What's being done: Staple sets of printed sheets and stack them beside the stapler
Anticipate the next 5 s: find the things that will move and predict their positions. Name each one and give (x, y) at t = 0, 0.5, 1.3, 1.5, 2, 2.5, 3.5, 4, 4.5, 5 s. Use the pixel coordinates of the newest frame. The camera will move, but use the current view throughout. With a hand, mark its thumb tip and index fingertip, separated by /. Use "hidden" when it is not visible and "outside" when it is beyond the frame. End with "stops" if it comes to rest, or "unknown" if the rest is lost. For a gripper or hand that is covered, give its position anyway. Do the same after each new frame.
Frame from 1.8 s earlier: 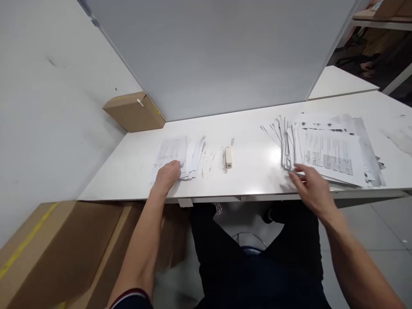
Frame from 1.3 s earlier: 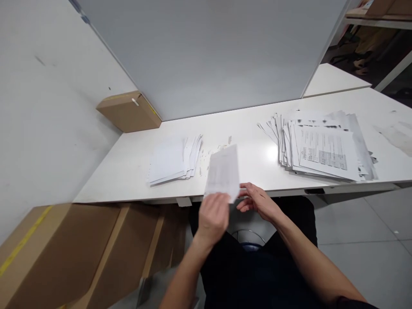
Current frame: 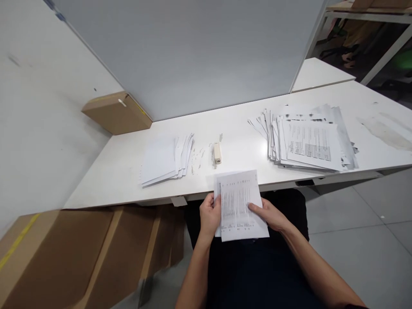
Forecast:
set of printed sheets: (240, 205) (227, 196) (224, 173) (224, 156) (219, 159) (220, 159) (241, 182) (240, 181) (271, 164) (308, 144)
left hand: (222, 196)/(222, 196) (185, 195)/(184, 190) (206, 181)/(204, 173) (205, 169)/(201, 166) (199, 162)/(196, 157) (204, 164)/(203, 163) (211, 168)/(212, 156) (211, 170)/(217, 158) (211, 169)/(212, 159) (174, 172)/(166, 166)
right hand: (250, 204)/(243, 198) (268, 189)/(260, 187) (243, 182)/(234, 178) (239, 165)/(232, 159) (236, 165)/(229, 158) (235, 166)/(230, 161) (249, 179)/(247, 180) (248, 179)/(245, 178) unknown

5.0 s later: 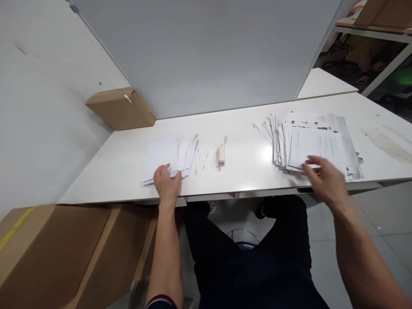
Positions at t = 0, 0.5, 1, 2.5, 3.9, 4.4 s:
set of printed sheets: (161, 158) (161, 158) (161, 158) (233, 191) (227, 160) (228, 158)
left hand: (178, 171)/(170, 165) (180, 169)/(170, 163) (173, 168)/(175, 168) (168, 170)/(169, 168) (205, 168)/(199, 157) (211, 166)/(211, 163)
right hand: (305, 164)/(307, 157) (254, 193)/(250, 187) (252, 192)/(248, 188) (243, 193)/(237, 189) (243, 169)/(236, 163) (241, 168)/(236, 166)

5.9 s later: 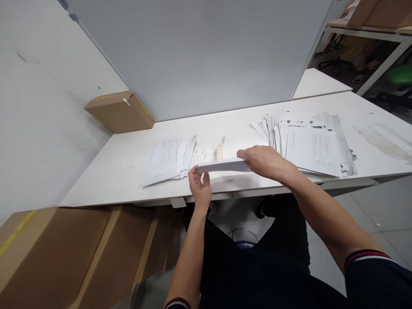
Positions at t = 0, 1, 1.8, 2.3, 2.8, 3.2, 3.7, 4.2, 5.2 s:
set of printed sheets: (223, 165) (247, 195) (243, 184) (263, 171) (321, 152) stops
set of printed sheets: (160, 160) (160, 160) (160, 160) (160, 160) (160, 160) (160, 160) (163, 159) (166, 157) (218, 185)
left hand: (207, 171)/(201, 165) (216, 177)/(216, 171) (214, 170)/(218, 159) (214, 173)/(215, 161) (174, 178)/(167, 171) (168, 177)/(166, 170) (171, 176)/(173, 173) (172, 168)/(172, 164) (219, 216)/(218, 221)
right hand: (248, 158)/(244, 162) (251, 196)/(246, 193) (246, 186)/(242, 184) (267, 175)/(265, 176) (339, 143)/(363, 139) (314, 160)/(322, 150) (256, 186)/(253, 180) (255, 186)/(252, 182) (235, 194)/(230, 200)

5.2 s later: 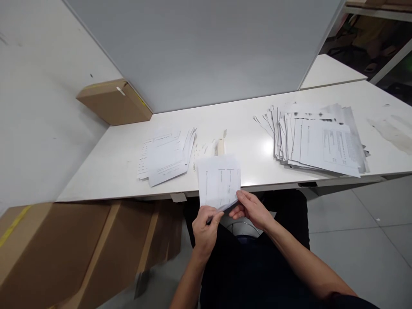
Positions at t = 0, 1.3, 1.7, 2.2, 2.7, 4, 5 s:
set of printed sheets: (219, 183) (234, 192) (234, 194) (231, 195) (236, 153) (230, 167) (244, 191)
left hand: (219, 214)/(218, 219) (233, 216)/(237, 218) (194, 209)/(202, 205) (221, 202)/(221, 196) (210, 167)/(210, 161) (218, 171)/(219, 169) (213, 165)/(214, 156)
right hand: (237, 191)/(231, 198) (251, 201)/(248, 201) (249, 203)/(245, 200) (249, 202)/(244, 198) (252, 164)/(249, 157) (264, 158)/(254, 162) (256, 183)/(251, 183)

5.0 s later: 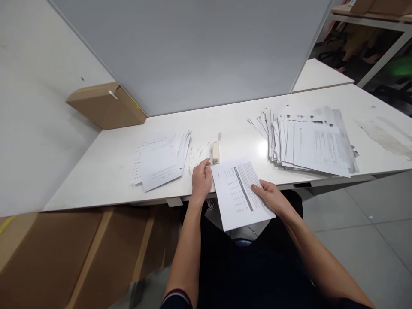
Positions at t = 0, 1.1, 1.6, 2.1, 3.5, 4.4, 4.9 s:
set of printed sheets: (240, 194) (293, 154) (319, 149) stops
set of printed sheets: (161, 164) (161, 164) (160, 162) (193, 172) (229, 191) (227, 186) (221, 162)
left hand: (209, 168)/(210, 159) (203, 173)/(204, 164) (166, 184)/(159, 172) (191, 198)/(195, 188) (176, 199)/(181, 194) (207, 192)/(205, 187) (202, 170)/(202, 165)
right hand: (251, 186)/(246, 186) (301, 155)/(297, 153) (345, 150)/(353, 139) (243, 189)/(236, 192) (276, 188)/(272, 186) (246, 192)/(242, 191) (240, 165)/(236, 158)

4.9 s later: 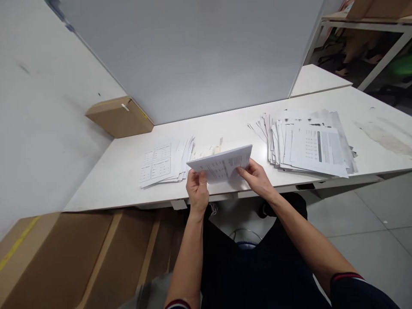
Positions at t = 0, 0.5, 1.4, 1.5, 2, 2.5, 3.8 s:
set of printed sheets: (220, 165) (219, 167) (220, 168) (229, 183) (241, 191) (240, 183) (317, 152)
left hand: (203, 172)/(204, 168) (199, 173)/(191, 166) (205, 176)/(205, 173) (203, 175)/(202, 173) (213, 173)/(213, 159) (213, 172)/(217, 158) (168, 181)/(164, 173)
right hand: (239, 167)/(235, 161) (244, 163)/(240, 164) (243, 164)/(243, 167) (242, 176)/(245, 181) (251, 187)/(246, 184) (250, 181)/(247, 179) (339, 142)/(341, 137)

